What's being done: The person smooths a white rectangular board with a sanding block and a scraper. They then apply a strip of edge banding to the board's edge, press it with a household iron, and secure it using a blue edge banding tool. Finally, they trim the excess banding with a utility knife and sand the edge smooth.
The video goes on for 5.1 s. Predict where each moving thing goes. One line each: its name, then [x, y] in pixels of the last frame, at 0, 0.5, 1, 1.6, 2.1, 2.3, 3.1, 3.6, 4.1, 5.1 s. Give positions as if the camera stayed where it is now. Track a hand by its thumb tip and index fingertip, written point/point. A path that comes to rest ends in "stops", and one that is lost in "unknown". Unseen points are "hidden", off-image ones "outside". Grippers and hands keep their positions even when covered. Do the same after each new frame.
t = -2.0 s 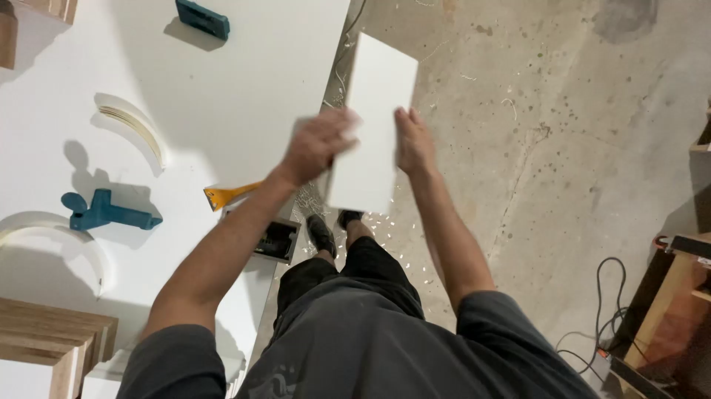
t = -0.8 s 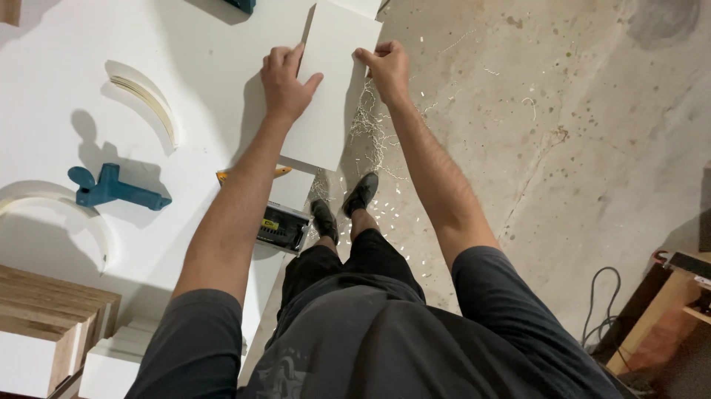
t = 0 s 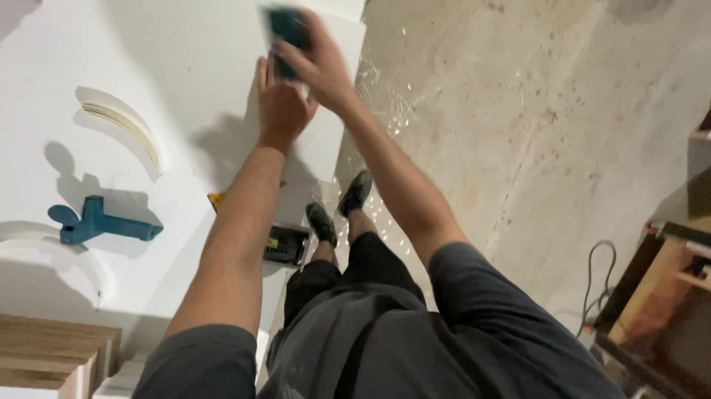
small teal edge trimmer: [287, 40] [341, 193] [340, 183] [373, 8] [352, 80] [420, 46] [147, 184] stops
black hand sanding block: [278, 244] [278, 244] [278, 244] [278, 244] [278, 244] [278, 244] [263, 243] [374, 201] [344, 184] [353, 89]
left hand: [317, 92]/[303, 64] [320, 81]/[300, 46] [321, 81]/[300, 44] [320, 88]/[302, 50] [321, 86]/[301, 49] [315, 88]/[296, 52] [316, 80]/[299, 47] [318, 84]/[302, 48] [316, 89]/[300, 53] [311, 88]/[300, 58]
right hand: [278, 47]/[287, 17] [341, 183]/[339, 171] [339, 174]/[341, 163] outside [350, 62]/[339, 59] [435, 38]/[441, 28] [258, 266]/[258, 242] [394, 206]/[375, 207] [358, 176]/[351, 180] [371, 72]/[368, 75]

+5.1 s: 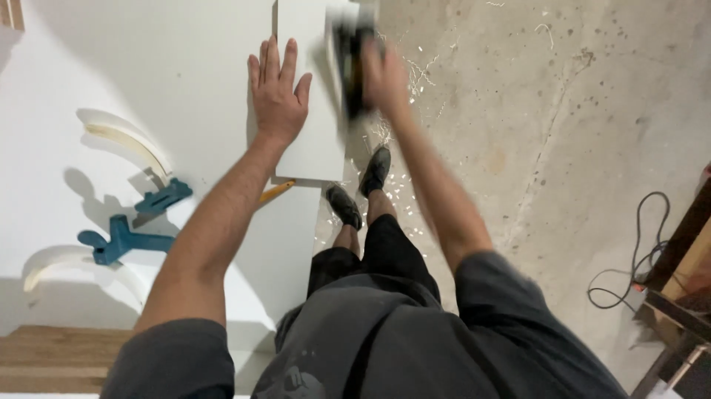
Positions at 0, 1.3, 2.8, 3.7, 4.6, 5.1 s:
black hand sanding block: [353, 67] [354, 35] [276, 260] stops
yellow scraper: [273, 193] [273, 193] [297, 204] [340, 165] [386, 36] [436, 136]
left hand: [308, 73]/[292, 42] [298, 66]/[289, 37] [294, 68]/[286, 41] [296, 69]/[287, 42] [296, 71]/[290, 45] [446, 118]/[442, 108]
right hand: [370, 45]/[369, 47] [367, 7]/[374, 33] [314, 215]/[314, 210] [340, 162]/[334, 173] [381, 37]/[379, 51] [433, 139]/[422, 138]

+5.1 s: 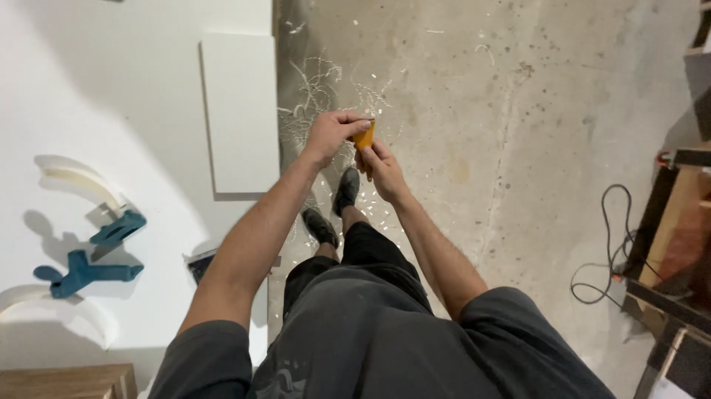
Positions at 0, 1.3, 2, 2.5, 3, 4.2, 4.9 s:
black hand sanding block: [209, 267] [226, 267] [263, 64] [263, 56] hidden hidden [251, 178]
yellow scraper: [364, 143] [188, 205] stops
left hand: [371, 126]/[368, 118] [236, 92]/[209, 66] [231, 93]/[213, 68] [221, 92]/[212, 68] [217, 92]/[213, 70] [215, 92]/[212, 70] [204, 96]/[206, 73]
right hand: [365, 146]/[357, 147] [244, 274]/[235, 256] [283, 45]/[284, 50] [276, 38]/[285, 35] unknown

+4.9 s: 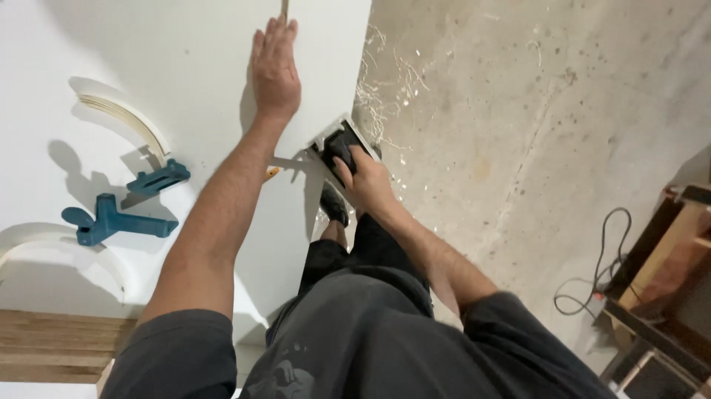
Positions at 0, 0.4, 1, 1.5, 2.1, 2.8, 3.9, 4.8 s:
white rectangular board: [321, 72] [322, 79] [322, 76] [322, 66] [322, 65] [322, 65] [378, 48] outside
black hand sanding block: [345, 153] [350, 83] [344, 177] [359, 113] [370, 12] [282, 223] stops
left hand: [284, 44]/[294, 17] [288, 45]/[297, 21] [288, 41]/[299, 17] [285, 42]/[295, 14] [284, 44]/[294, 15] [284, 41]/[287, 16] [398, 31]/[385, 48] [133, 4]/[111, 17]
right hand: [341, 145]/[346, 139] [351, 71]/[352, 76] [337, 173]/[338, 159] [371, 101]/[373, 86] outside/[368, 8] [294, 190]/[298, 182] outside outside

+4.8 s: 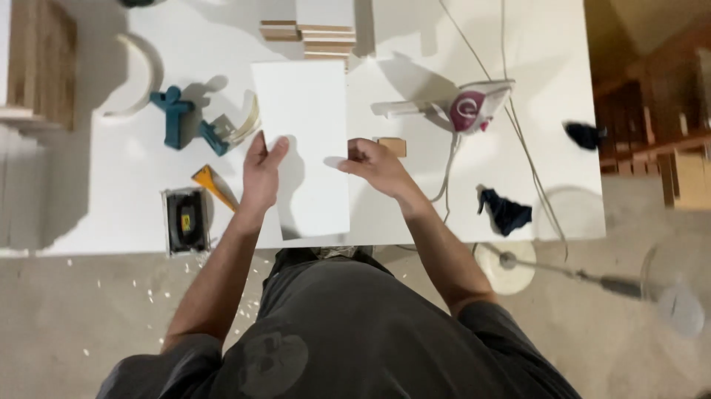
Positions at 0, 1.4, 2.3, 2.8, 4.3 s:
white rectangular board: [306, 149] [316, 187] [188, 293] [166, 287] [229, 280]
black hand sanding block: [185, 221] [185, 221] [185, 221] [176, 177] [209, 202]
yellow scraper: [214, 188] [214, 188] [205, 191] [169, 191] [169, 191]
left hand: [283, 134]/[277, 123] [344, 164]/[344, 177] [176, 262]/[173, 267] [159, 252]/[155, 259] [236, 252]/[218, 254]
right hand: [343, 155]/[345, 144] [352, 157]/[347, 134] [190, 176]/[208, 175] [186, 173]/[193, 163] [204, 185]/[194, 169]

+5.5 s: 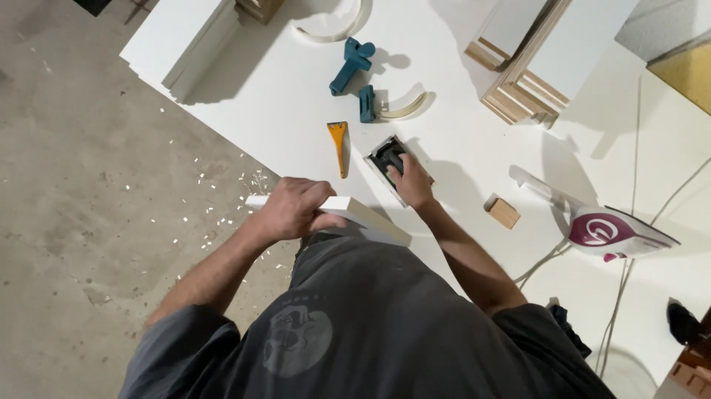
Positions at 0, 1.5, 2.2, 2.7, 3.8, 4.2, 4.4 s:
white rectangular board: [333, 219] [258, 133] [342, 155] [348, 194] [335, 231] stops
black hand sanding block: [394, 166] [387, 177] [387, 154] hidden [356, 140] [384, 172] [345, 167]
left hand: [342, 227]/[330, 204] [190, 106]/[204, 115] [343, 171]/[337, 156] [350, 194]/[341, 166] [343, 219]/[324, 206] [336, 221]/[315, 209] [339, 221]/[309, 214]
right hand: [390, 166]/[401, 156] [378, 171]/[366, 162] [381, 147]/[370, 176] [364, 204]/[335, 144] [371, 123]/[366, 99] [389, 149]/[380, 131] [350, 148]/[345, 128]

